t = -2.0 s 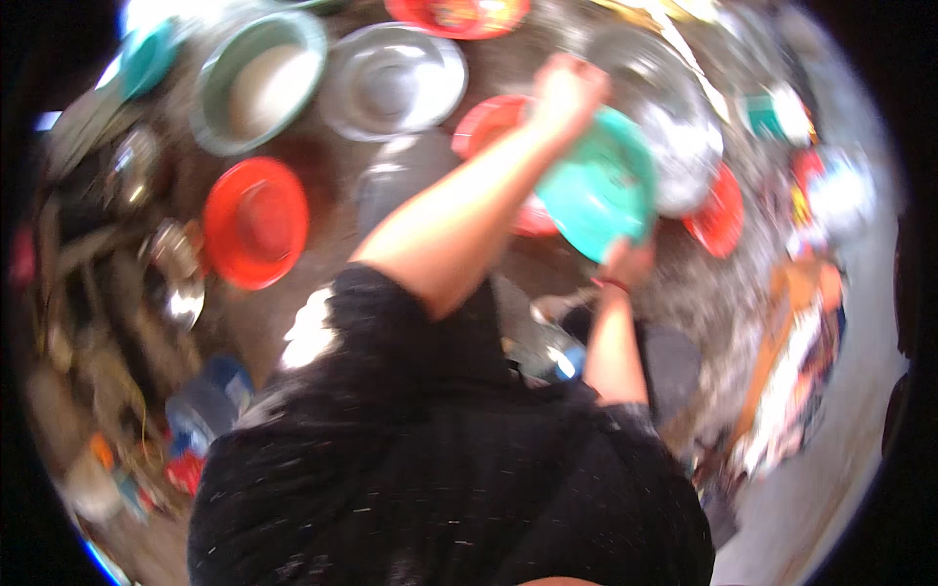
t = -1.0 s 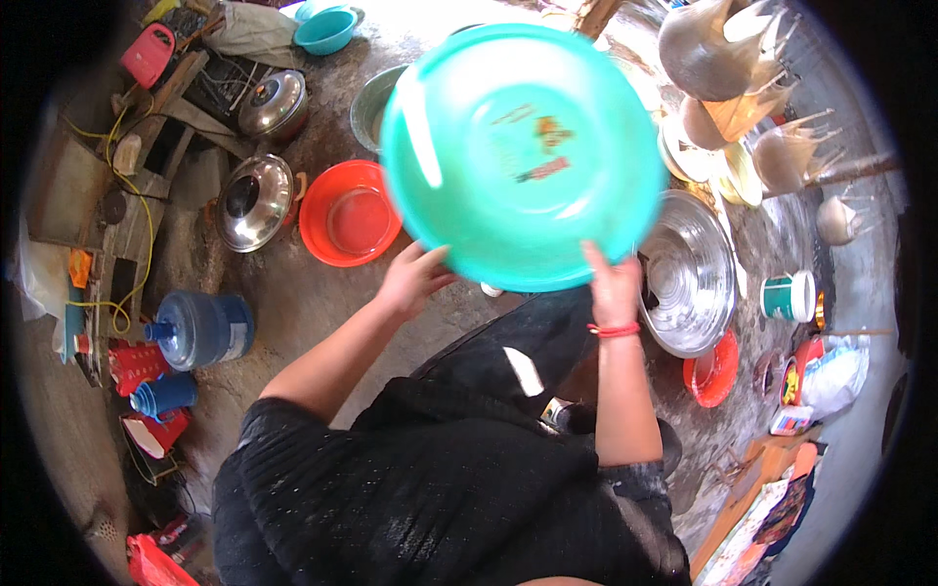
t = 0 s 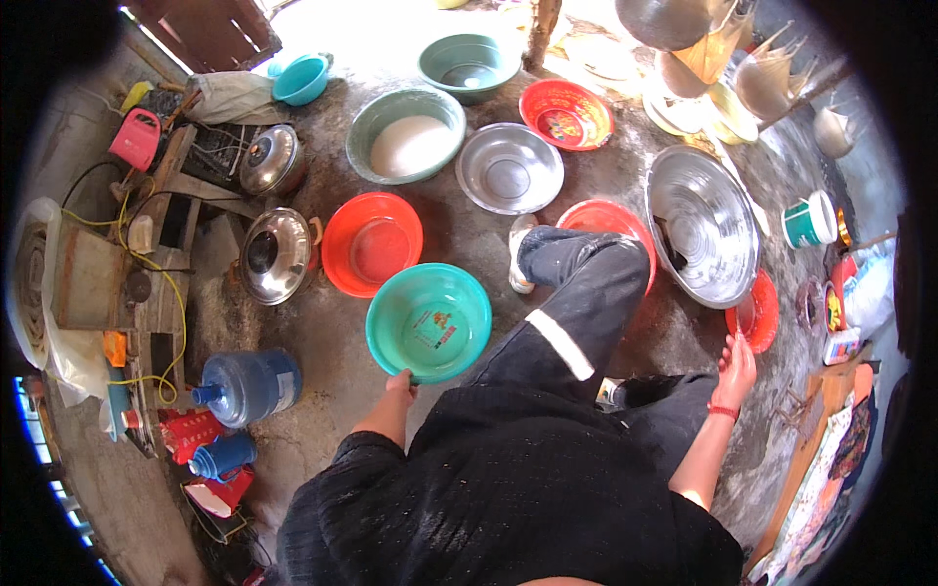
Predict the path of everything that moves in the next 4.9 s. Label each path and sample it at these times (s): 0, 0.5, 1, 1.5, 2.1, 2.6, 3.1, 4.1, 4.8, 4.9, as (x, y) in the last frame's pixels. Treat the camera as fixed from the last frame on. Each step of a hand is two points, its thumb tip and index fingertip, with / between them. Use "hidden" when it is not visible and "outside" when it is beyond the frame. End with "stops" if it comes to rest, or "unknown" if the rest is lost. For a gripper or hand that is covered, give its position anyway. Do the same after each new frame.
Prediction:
turquoise plastic basin with printed bottom: (428, 322) (432, 330) (519, 280) stops
red plastic basin with white residue: (607, 234) (607, 234) (607, 234) (607, 234) (588, 269) (590, 267) (593, 268) (599, 266) stops
left hand: (408, 370)/(407, 373) (406, 368)/(405, 371) (499, 212)/(499, 198) (603, 227)/(595, 218) (535, 250)/(530, 255) (541, 252)/(534, 259) (546, 252)/(540, 258) (549, 251)/(543, 259) stops
right hand: (738, 343)/(738, 334) (714, 323)/(712, 317) (677, 279)/(675, 282) (603, 293)/(604, 276) (578, 302)/(574, 279) (593, 266)/(592, 257) (576, 257)/(564, 255) (617, 271)/(616, 265) (625, 306)/(623, 298) (622, 308)/(620, 300)

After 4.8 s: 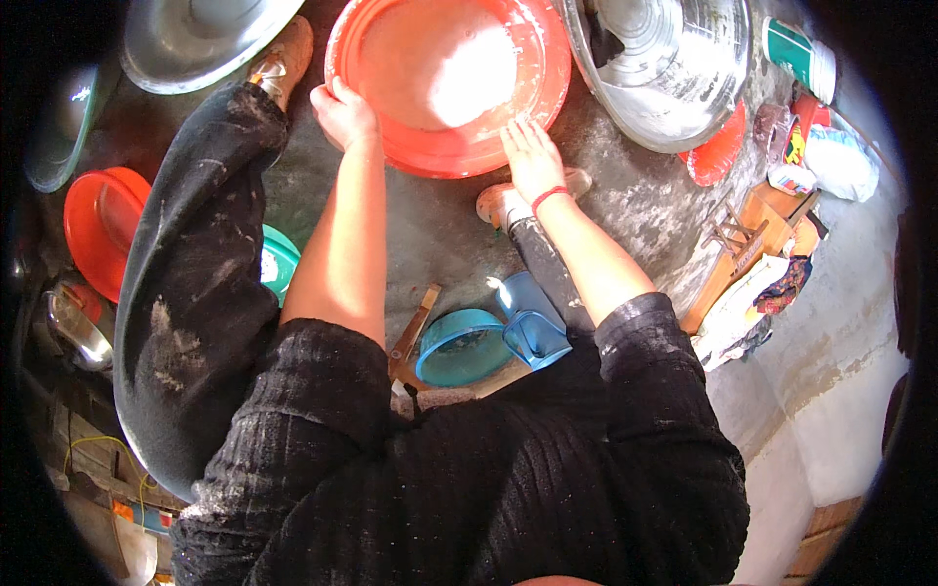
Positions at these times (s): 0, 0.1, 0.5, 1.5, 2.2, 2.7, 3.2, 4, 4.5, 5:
red plastic basin with white residue: (448, 70) (449, 70) (451, 76) (465, 88) (475, 98) (467, 96) (471, 101) stops
left hand: (339, 79)/(335, 91) (338, 78)/(333, 89) (343, 76)/(337, 87) (368, 53)/(357, 71) (393, 49)/(377, 64) (377, 49)/(359, 57) (388, 50)/(370, 56) (395, 49)/(368, 54) (400, 53)/(369, 55) (388, 70)/(376, 64)
right hand: (507, 145)/(503, 126) (501, 146)/(497, 127) (468, 179)/(472, 160) (412, 156)/(409, 144) (465, 197)/(465, 186) (373, 166)/(387, 138) (396, 160)/(422, 157) (363, 159)/(379, 137) (442, 180)/(444, 167) (392, 162)/(390, 135)

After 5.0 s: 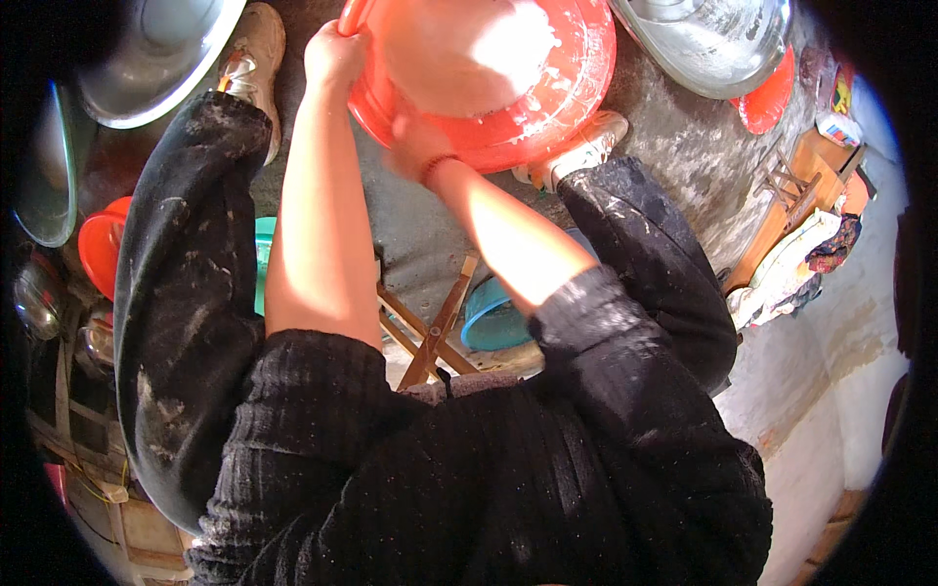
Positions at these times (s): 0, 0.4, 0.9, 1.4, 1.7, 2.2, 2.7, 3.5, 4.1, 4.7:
red plastic basin with white residue: (479, 56) (489, 57) (491, 63) (493, 62) (497, 63) (469, 50) (472, 45) (476, 56) (477, 53) (459, 38)
left hand: (371, 32)/(359, 28) (382, 23)/(372, 24) (383, 27)/(371, 25) (391, 24)/(375, 27) (396, 21)/(376, 27) (345, 26)/(336, 25) (351, 22)/(343, 20) (354, 17)/(342, 21) (358, 12)/(339, 17) (327, 29)/(321, 30)
right hand: (398, 131)/(391, 101) (445, 156)/(444, 120) (483, 140)/(510, 107) (478, 182)/(482, 151) (528, 162)/(527, 147) (391, 144)/(376, 114) (419, 171)/(419, 133) (347, 167)/(356, 101) (431, 160)/(416, 144) (509, 140)/(501, 113)

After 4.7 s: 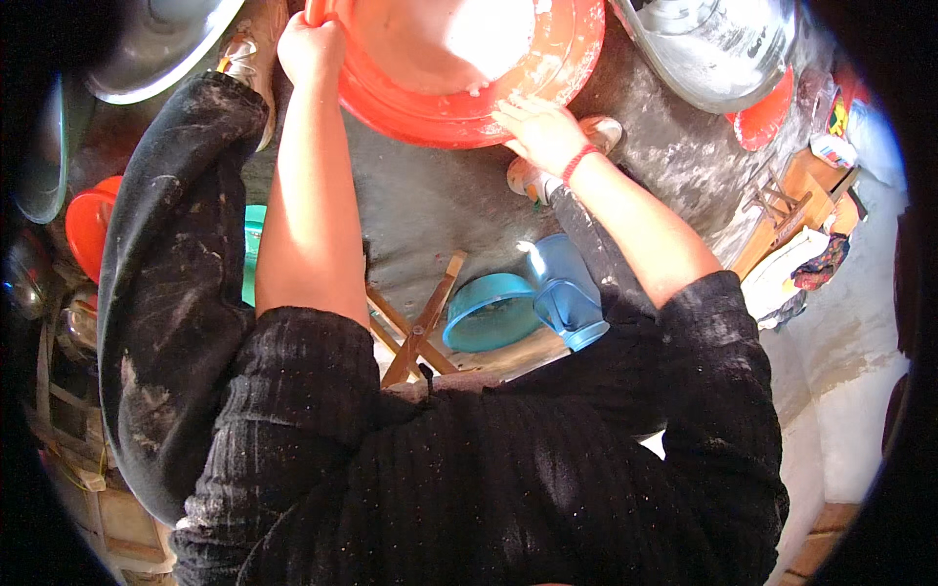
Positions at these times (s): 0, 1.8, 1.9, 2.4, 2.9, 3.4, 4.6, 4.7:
left hand: (331, 19)/(326, 20) (327, 19)/(323, 19) (327, 19)/(324, 18) (329, 20)/(328, 16) (328, 18)/(326, 16) (334, 18)/(329, 15) (347, 5)/(342, 3) (350, 6)/(343, 6)
right hand: (504, 142)/(498, 114) outside outside (472, 116)/(489, 104) (523, 56)/(532, 27) (523, 2)/outside (367, 41)/(373, 19) (379, 54)/(369, 26)

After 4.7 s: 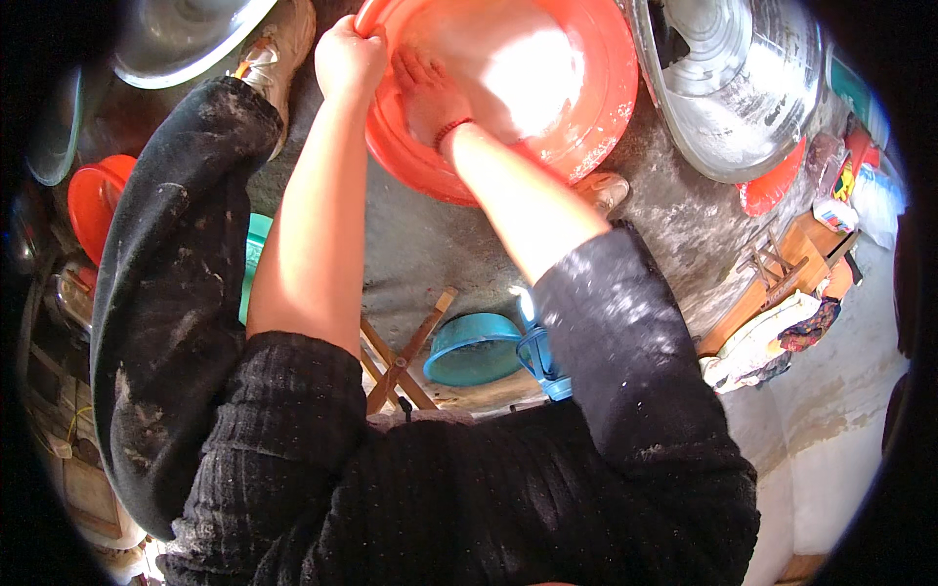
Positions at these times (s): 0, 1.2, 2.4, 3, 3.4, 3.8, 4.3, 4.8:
right hand: (401, 81)/(395, 51) (495, 50)/(492, 21) (491, 90)/(504, 59) (441, 89)/(491, 113) (441, 87)/(488, 113) (465, 91)/(512, 112) (398, 78)/(431, 91) (467, 80)/(512, 96)

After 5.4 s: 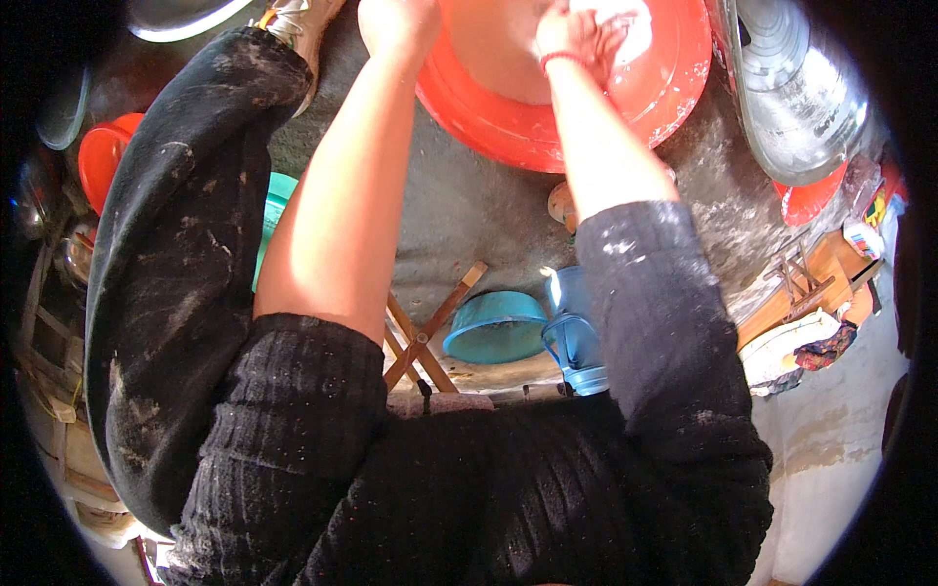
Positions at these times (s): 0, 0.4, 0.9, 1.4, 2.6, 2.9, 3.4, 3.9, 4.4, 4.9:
red plastic basin with white residue: (557, 41) (558, 42) (572, 53) (569, 53) (567, 58) (571, 60) (572, 63) (579, 61) (584, 67) (584, 71)
right hand: (557, 8)/(584, 8) (429, 38)/(435, 22) (580, 149)/(575, 123) (429, 28)/outside (486, 100)/(476, 56) (534, 25)/(525, 5) (562, 138)/(565, 107) (587, 146)/(597, 125) (441, 115)/(448, 78) (444, 127)/(452, 91)

